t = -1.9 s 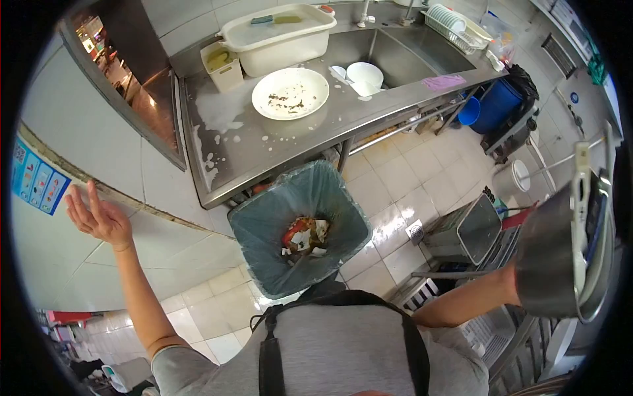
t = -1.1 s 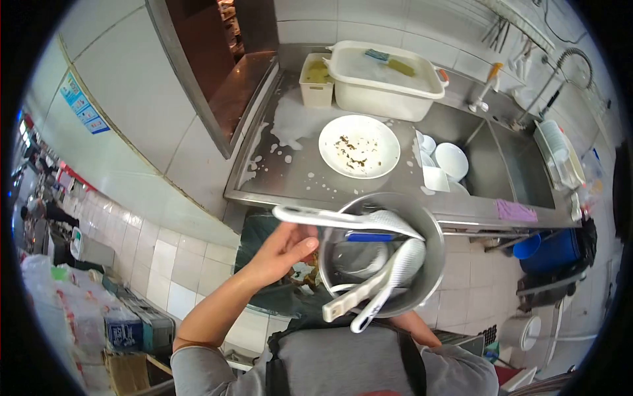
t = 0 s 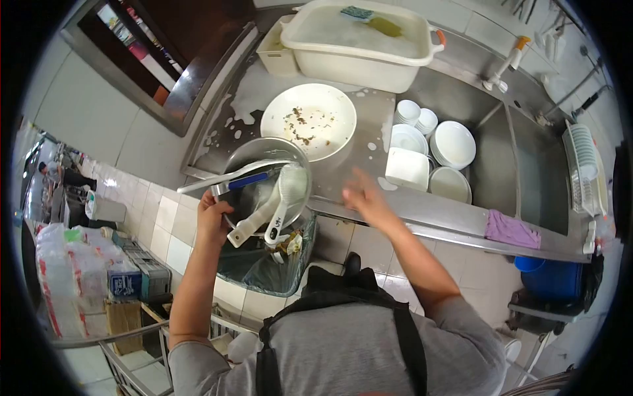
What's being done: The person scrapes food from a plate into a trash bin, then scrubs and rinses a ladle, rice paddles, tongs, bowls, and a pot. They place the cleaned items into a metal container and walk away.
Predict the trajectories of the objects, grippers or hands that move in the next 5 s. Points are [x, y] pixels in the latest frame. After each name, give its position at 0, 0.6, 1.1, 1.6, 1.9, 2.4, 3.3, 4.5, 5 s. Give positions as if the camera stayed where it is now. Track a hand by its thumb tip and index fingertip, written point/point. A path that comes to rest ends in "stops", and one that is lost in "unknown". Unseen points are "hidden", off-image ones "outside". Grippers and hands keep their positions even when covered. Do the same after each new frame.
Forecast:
steel pot: [265, 184] [268, 174] [315, 123] [356, 94] stops
white plate with food scraps: [309, 122] [368, 137] [475, 150] [455, 152] [455, 143] stops
blue-green sponge: [356, 13] [356, 13] [356, 13] [356, 13] [356, 13] [359, 20] [369, 43] [445, 66] [475, 85]
small white rice paddle: [287, 200] [286, 192] [329, 131] [368, 86] [368, 86] [368, 86] [388, 73] [452, 98] [441, 98]
large white rice paddle: [235, 175] [236, 168] [276, 127] [323, 103] stops
cream serving fork: [255, 220] [256, 204] [316, 145] [379, 92] stops
blue-handled metal tongs: [244, 182] [246, 174] [288, 127] [333, 109] stops
left hand: [230, 206]/[227, 187] [231, 190]/[225, 176] [289, 145]/[280, 141] [247, 101]/[247, 87] [369, 35]/[367, 14] [369, 39]/[364, 33] [371, 45]/[369, 30] [461, 62]/[456, 63] [479, 89]/[481, 78]
right hand: [342, 190]/[348, 173] [400, 159]/[396, 153] [484, 170]/[477, 167] [457, 169]/[454, 166] [458, 161]/[461, 162] [474, 145]/[470, 135] [392, 42]/[374, 39] [469, 91]/[462, 82] [483, 87]/[471, 79]

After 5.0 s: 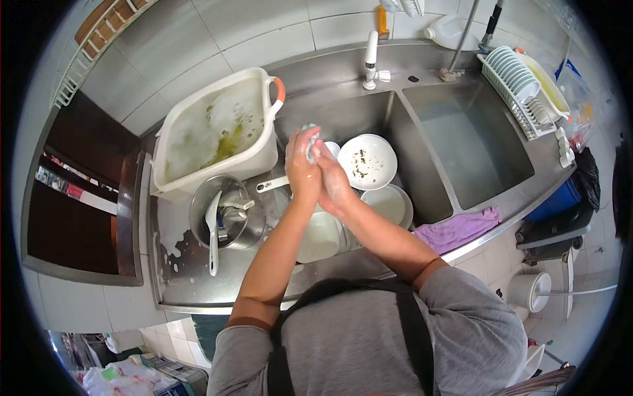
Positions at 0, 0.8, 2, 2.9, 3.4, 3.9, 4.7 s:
blue-green sponge: [312, 144] [196, 225] hidden hidden [166, 244] [175, 248] [218, 280]
small white rice paddle: [287, 179] [196, 205] [189, 283] stops
large white rice paddle: [213, 230] hidden [233, 239] [229, 249] [216, 238] [197, 257] [194, 246]
left hand: [318, 144]/[315, 130] [201, 230]/[190, 207] [240, 246]/[233, 235] [199, 231]/[192, 218] [172, 231]/[159, 227] [182, 229]/[175, 229] [235, 260]/[215, 244]
right hand: [319, 143]/[309, 133] [227, 171]/[223, 147] [260, 265]/[254, 258] [246, 275]/[236, 253] [239, 263]/[220, 241] [174, 223]/[167, 212] [186, 185]/[179, 164]

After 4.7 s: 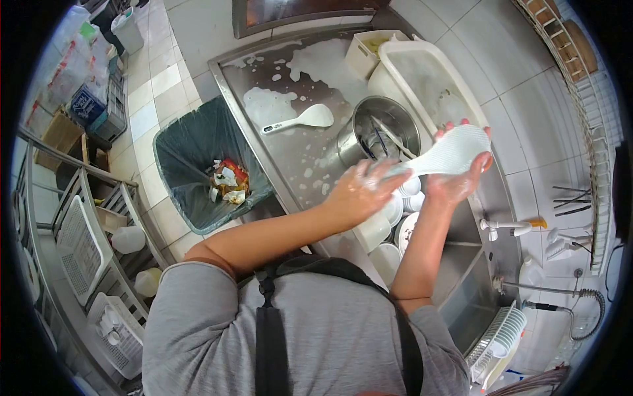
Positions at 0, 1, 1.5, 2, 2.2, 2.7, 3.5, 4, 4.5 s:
blue-green sponge: [374, 178] [285, 115] [408, 115] [415, 124] [396, 109] [349, 77] [297, 100] [398, 137] [383, 135]
large white rice paddle: [435, 160] [296, 92] [288, 99] stops
cream serving fork: [394, 139] [390, 134] [384, 120] [374, 102] [382, 125] [377, 121] [312, 99] [302, 110] [302, 110]
blue-handled metal tongs: [376, 144] [376, 144] hidden hidden hidden hidden [377, 147] [424, 115] [412, 112]
left hand: [389, 187]/[414, 169] [305, 114]/[290, 116] [420, 124]/[413, 99] [421, 142]/[412, 135] [403, 79]/[394, 77] [378, 91]/[381, 78] [314, 112]/[309, 87] [401, 148]/[398, 108] [391, 153]/[381, 103]
right hand: [486, 151]/[480, 125] [407, 155]/[409, 147] [419, 152]/[416, 148] [403, 159]/[402, 161] [398, 160]/[395, 161] [379, 147]/[374, 156] [389, 142]/[394, 141] [419, 142]/[422, 136] [399, 142]/[406, 138]

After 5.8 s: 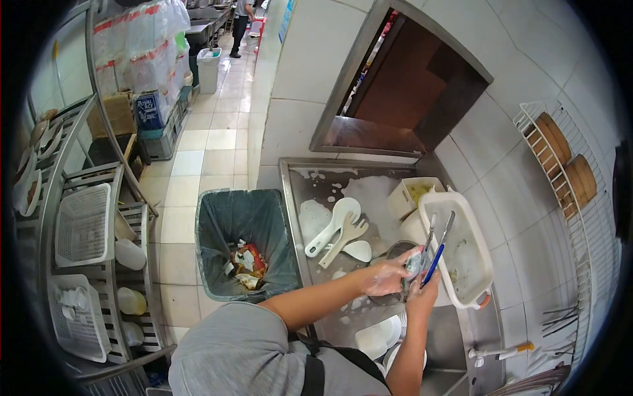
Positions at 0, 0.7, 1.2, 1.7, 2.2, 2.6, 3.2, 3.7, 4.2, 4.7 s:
blue-green sponge: [413, 264] [416, 259] [405, 244] [395, 230] [416, 238] [417, 241] [421, 278] [331, 220] [376, 232] [380, 236]
blue-handled metal tongs: [431, 255] [425, 267] [409, 264] [414, 267] [400, 260] [404, 262] [415, 263] [335, 226] [329, 222] [329, 222]
left hand: [412, 268]/[425, 247] [415, 258]/[416, 239] [414, 238]/[412, 221] [390, 218]/[401, 217] [413, 237]/[412, 220] [418, 231]/[417, 222] [416, 260]/[418, 261] [337, 231]/[343, 214] [376, 240]/[387, 222] [383, 246]/[392, 226]
right hand: [419, 273]/[426, 269] [407, 285]/[416, 285] [397, 293]/[408, 288] [416, 283]/[413, 284] [399, 283]/[388, 285] [404, 283]/[395, 287] [410, 286]/[398, 287] unknown

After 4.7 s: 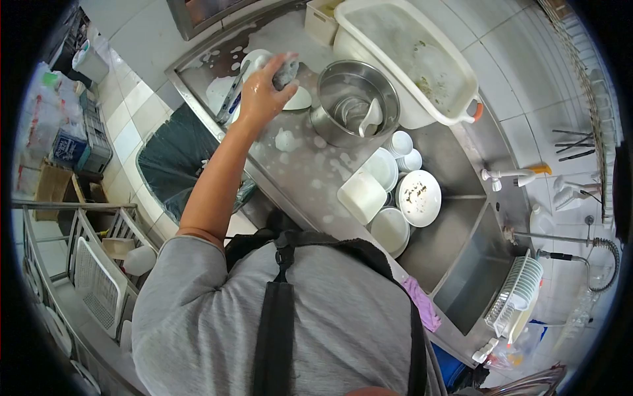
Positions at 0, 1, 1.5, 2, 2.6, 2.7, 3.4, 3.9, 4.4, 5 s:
blue-green sponge: [286, 73] [365, 90] [392, 78] [342, 52] [384, 81] [378, 107] [258, 96] [296, 66] [301, 8] [365, 86]
short cream spoon: [371, 117] hidden hidden [357, 107] [401, 96] [408, 94] [286, 86] [298, 81] [310, 76] [310, 76]
small steel bowl: hidden hidden hidden hidden hidden hidden hidden hidden [357, 94] [372, 91]
left hand: [297, 83]/[295, 53] [365, 114]/[375, 99] [382, 87]/[394, 65] [359, 50]/[356, 47] [396, 91]/[395, 66] [385, 120]/[392, 93] [270, 96]/[254, 85] [315, 74]/[302, 57] [315, 10]/[304, 0] [367, 84]/[359, 81]
right hand: [544, 359]/[556, 357] [537, 372]/[547, 374] [497, 150]/[494, 125] [364, 75]/[368, 56] [421, 65]/[401, 52] [433, 68]/[409, 57] [333, 107]/[336, 101] [365, 69]/[363, 71] [345, 126]/[343, 88] [339, 114]/[361, 80]

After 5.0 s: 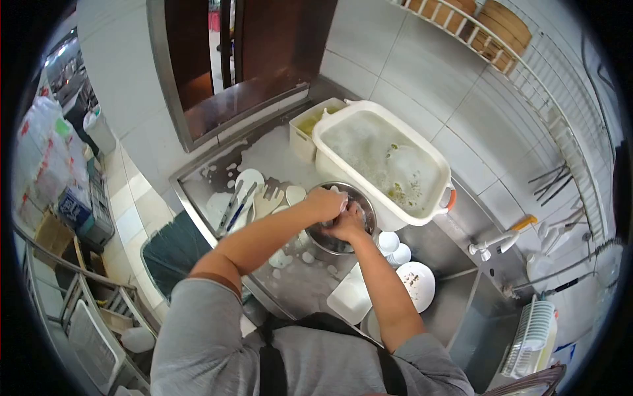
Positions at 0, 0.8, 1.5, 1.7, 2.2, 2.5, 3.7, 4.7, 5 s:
blue-green sponge: [343, 203] [333, 186] [350, 213] [361, 226] [323, 162] [338, 184] [282, 213] [373, 156] [359, 223]
small steel bowl: [348, 210] [340, 207] [363, 210] [363, 211] [356, 207] [346, 208] [305, 264] stops
small steel bowl: hidden hidden hidden hidden hidden hidden [336, 228] [367, 220] [372, 216]
left hand: [344, 202]/[338, 199] [337, 182]/[328, 173] [363, 211]/[361, 212] [367, 223]/[364, 216] [344, 164]/[342, 164] [340, 165]/[349, 173] [303, 221]/[293, 207] [384, 158]/[389, 151] [358, 209]/[359, 196]
right hand: [323, 230]/[341, 196] [334, 202]/[352, 191] [362, 204]/[371, 183] [380, 198]/[367, 192] [382, 208]/[371, 200] [351, 225]/[348, 213] [323, 249]/[322, 221] [367, 220]/[370, 197] [393, 201]/[382, 188]

